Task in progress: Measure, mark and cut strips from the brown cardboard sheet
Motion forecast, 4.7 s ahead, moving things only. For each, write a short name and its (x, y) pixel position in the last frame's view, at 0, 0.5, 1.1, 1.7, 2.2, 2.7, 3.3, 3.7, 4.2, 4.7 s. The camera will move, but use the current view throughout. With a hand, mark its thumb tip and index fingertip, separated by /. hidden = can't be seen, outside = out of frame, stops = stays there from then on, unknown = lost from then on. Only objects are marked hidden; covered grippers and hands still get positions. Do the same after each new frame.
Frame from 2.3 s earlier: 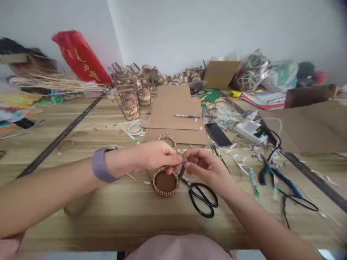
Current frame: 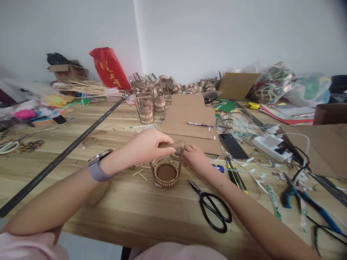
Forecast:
woven bamboo basket with tall handle: (166, 172) (168, 178) (168, 178) (169, 181) (168, 182) (168, 182) (168, 183) (169, 182) (163, 180) (138, 195)
round woven bamboo tray: (178, 148) (177, 154) (169, 169) (170, 172) (169, 175) (169, 175) (169, 176) (169, 174) (163, 173) (137, 190)
left hand: (174, 150)/(168, 153) (171, 134)/(169, 140) (163, 157)/(167, 156) (169, 163)/(170, 161) (169, 164)/(170, 167) (168, 163)/(170, 164) (164, 165)/(165, 165) (169, 140)/(167, 147) (174, 156)/(171, 159) (146, 174)/(144, 179)
right hand: (183, 158)/(180, 157) (189, 160)/(182, 162) (187, 168)/(177, 169) (183, 173)/(182, 172) (183, 172)/(184, 174) (182, 172)/(184, 174) (177, 185)/(176, 163) (179, 186)/(178, 163) (190, 166)/(184, 158) (149, 140)/(150, 136)

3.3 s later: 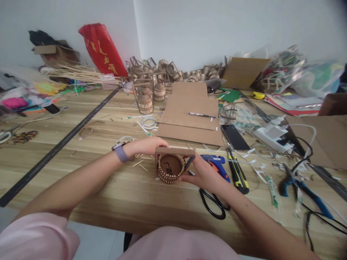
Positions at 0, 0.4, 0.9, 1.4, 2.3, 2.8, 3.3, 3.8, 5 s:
woven bamboo basket with tall handle: (170, 174) (170, 173) (166, 173) (140, 189) (134, 143) (132, 120) (127, 114) (138, 120) (141, 120)
round woven bamboo tray: (170, 167) (170, 165) (165, 166) (139, 183) (131, 136) (129, 112) (124, 106) (136, 113) (140, 114)
chopsticks in green and clear wrapper: (143, 128) (143, 128) (143, 128) (143, 128) (150, 119) (153, 114) (127, 131) hidden (172, 130)
left hand: (165, 156)/(166, 157) (171, 130)/(169, 138) (177, 148)/(173, 151) (147, 166)/(146, 171) (132, 118)/(133, 123) (127, 94)/(127, 100) (124, 86)/(122, 91) (140, 97)/(139, 101) (145, 98)/(147, 97)
right hand: (178, 176)/(178, 154) (181, 177)/(180, 154) (192, 158)/(186, 149) (149, 131)/(150, 127) unknown

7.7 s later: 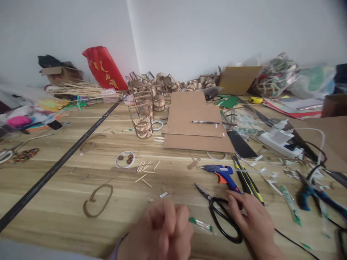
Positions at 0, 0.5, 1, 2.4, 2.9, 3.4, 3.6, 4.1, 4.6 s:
chopsticks in green and clear wrapper: (192, 221) (192, 221) (192, 221) (174, 183) (160, 153) (141, 152) stops
large creased cardboard sheet: (198, 144) (198, 144) (198, 144) (198, 144) (198, 144) (198, 144) (198, 144) (192, 137) (197, 131)
stack of flat cardboard pieces: (192, 116) (192, 116) (192, 116) (192, 116) (192, 116) (192, 116) (192, 116) (190, 114) (197, 105)
black and white pen: (205, 122) (205, 122) (205, 122) (205, 122) (205, 122) (205, 122) (205, 122) (205, 122) (212, 104)
right hand: (230, 197)/(226, 194) (217, 194)/(211, 193) (206, 181)/(207, 179) (227, 211)/(222, 207) unknown

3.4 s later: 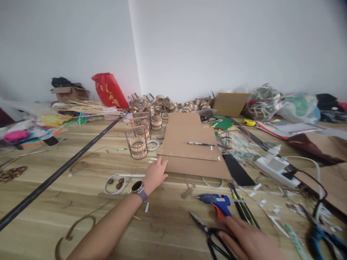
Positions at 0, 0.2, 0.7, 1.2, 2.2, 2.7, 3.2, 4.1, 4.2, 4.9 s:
large creased cardboard sheet: (194, 168) (194, 168) (186, 159) (191, 153) hidden (193, 145) (189, 158) (195, 136) (192, 131) (190, 154)
stack of flat cardboard pieces: (188, 137) (188, 137) (186, 135) (191, 128) (209, 113) (204, 112) (187, 135) (203, 118) (203, 115) (198, 121)
black and white pen: (201, 144) (201, 144) (201, 144) (206, 127) (228, 115) (223, 114) (202, 136) (218, 125) (222, 124) (222, 125)
left hand: (165, 174)/(166, 162) (163, 170)/(167, 162) (165, 162)/(166, 160) (155, 155)/(154, 147) unknown

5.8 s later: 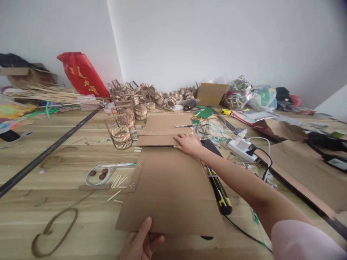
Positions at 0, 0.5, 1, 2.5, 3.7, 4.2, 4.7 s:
large creased cardboard sheet: (168, 188) (169, 188) (170, 188) (170, 184) (175, 194) stops
black and white pen: (184, 126) (184, 127) (194, 124) (249, 221) (239, 231) stops
black scissors: (207, 237) hidden hidden (229, 210) (226, 208) stops
blue hot glue gun: (202, 185) (202, 185) (202, 185) (235, 187) (234, 192) stops
yellow and black utility knife: (220, 191) (220, 191) (220, 191) (249, 194) (251, 206) stops
right hand: (175, 147)/(174, 138) (183, 130)/(184, 127) (191, 123)/(192, 120) (234, 211)/(233, 199) unknown

